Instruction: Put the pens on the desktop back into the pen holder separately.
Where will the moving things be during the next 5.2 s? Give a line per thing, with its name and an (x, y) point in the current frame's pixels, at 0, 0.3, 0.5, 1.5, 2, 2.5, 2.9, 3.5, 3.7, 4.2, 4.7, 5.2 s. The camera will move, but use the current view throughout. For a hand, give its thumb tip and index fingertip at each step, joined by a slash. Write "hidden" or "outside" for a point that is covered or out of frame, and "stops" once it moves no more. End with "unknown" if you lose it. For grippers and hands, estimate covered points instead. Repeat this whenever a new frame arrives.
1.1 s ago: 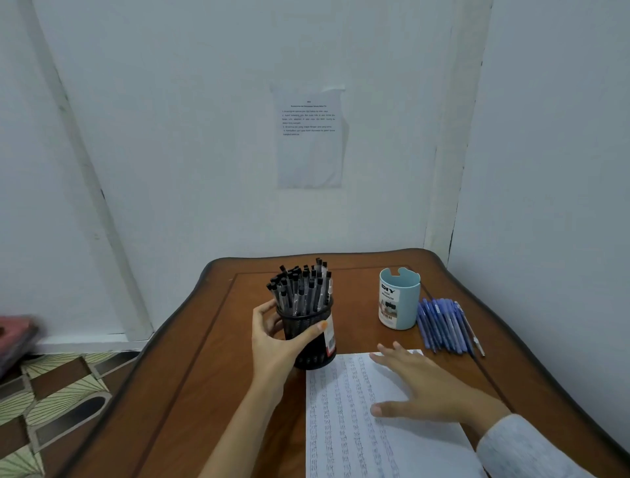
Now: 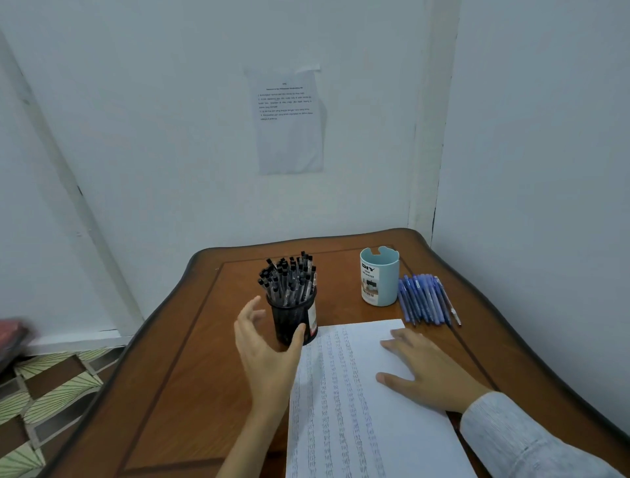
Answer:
light blue pen holder: (380, 277) (380, 277) (380, 277) (374, 300) (362, 309) (363, 307) (365, 310) (394, 322) (399, 325) (394, 328) (383, 324) (375, 314)
bunch of blue pens: (426, 300) (426, 300) (426, 300) (426, 300) (417, 296) (419, 293) (417, 287) (424, 220) (418, 239) (402, 273) (384, 283) (374, 276)
left hand: (304, 326)/(263, 297) (374, 317)/(368, 302) (399, 293)/(363, 261) (398, 316)/(354, 272) (386, 318)/(342, 275) (388, 318)/(346, 276) (389, 320)/(348, 279) (423, 344)/(377, 288) (430, 343)/(382, 285) (425, 342)/(376, 285) (411, 330)/(360, 277) (398, 319)/(352, 273)
right hand: (375, 373)/(378, 338) (398, 372)/(396, 338) (394, 371)/(400, 338) (405, 363)/(401, 341) (399, 290)/(434, 264) (402, 297)/(423, 258) (405, 301)/(416, 263) (399, 207)/(426, 174) (392, 218)/(428, 197) (372, 241)/(393, 210) (414, 215)/(389, 216) (411, 333)/(407, 330)

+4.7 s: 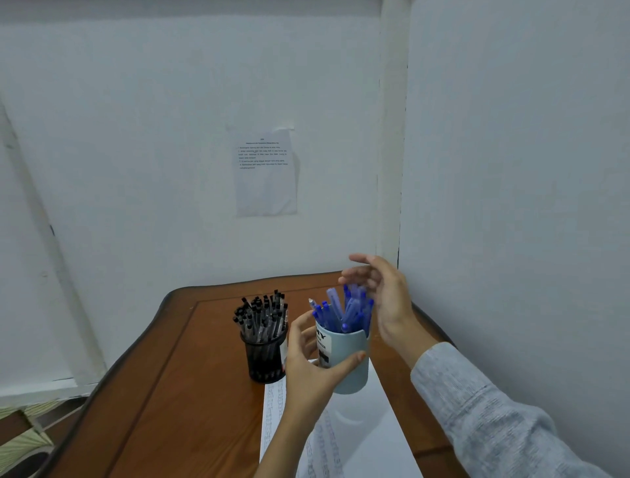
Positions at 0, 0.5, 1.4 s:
light blue pen holder: (344, 355) (339, 347) (356, 336)
bunch of blue pens: (345, 317) (338, 311) (355, 306)
left hand: (367, 358)/(323, 313) (359, 350)/(318, 310) (372, 340)/(335, 305)
right hand: (368, 259)/(347, 260) (373, 365)/(369, 361) (366, 395)/(365, 383)

